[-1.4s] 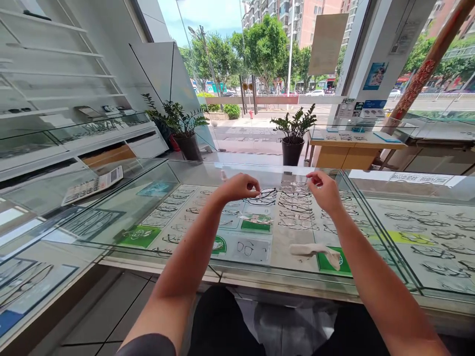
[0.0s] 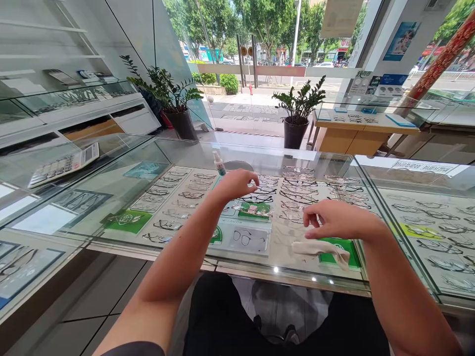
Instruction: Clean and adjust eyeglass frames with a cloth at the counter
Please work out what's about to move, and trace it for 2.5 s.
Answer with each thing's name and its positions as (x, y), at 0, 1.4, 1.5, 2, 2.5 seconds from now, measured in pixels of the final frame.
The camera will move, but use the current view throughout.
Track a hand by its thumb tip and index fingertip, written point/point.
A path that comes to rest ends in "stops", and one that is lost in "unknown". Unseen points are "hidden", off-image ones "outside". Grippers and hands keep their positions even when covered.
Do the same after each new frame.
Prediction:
thin black-framed eyeglasses: (259, 193) (265, 177) stops
beige cleaning cloth: (320, 248) (284, 202) (284, 204) (282, 207) (291, 220)
left hand: (255, 188)/(257, 187) (254, 176)/(256, 177) (255, 176)/(256, 177) stops
right hand: (307, 233)/(310, 228) (283, 206)/(289, 207) (282, 208)/(289, 208) (285, 208)/(285, 207) (287, 214)/(299, 224)

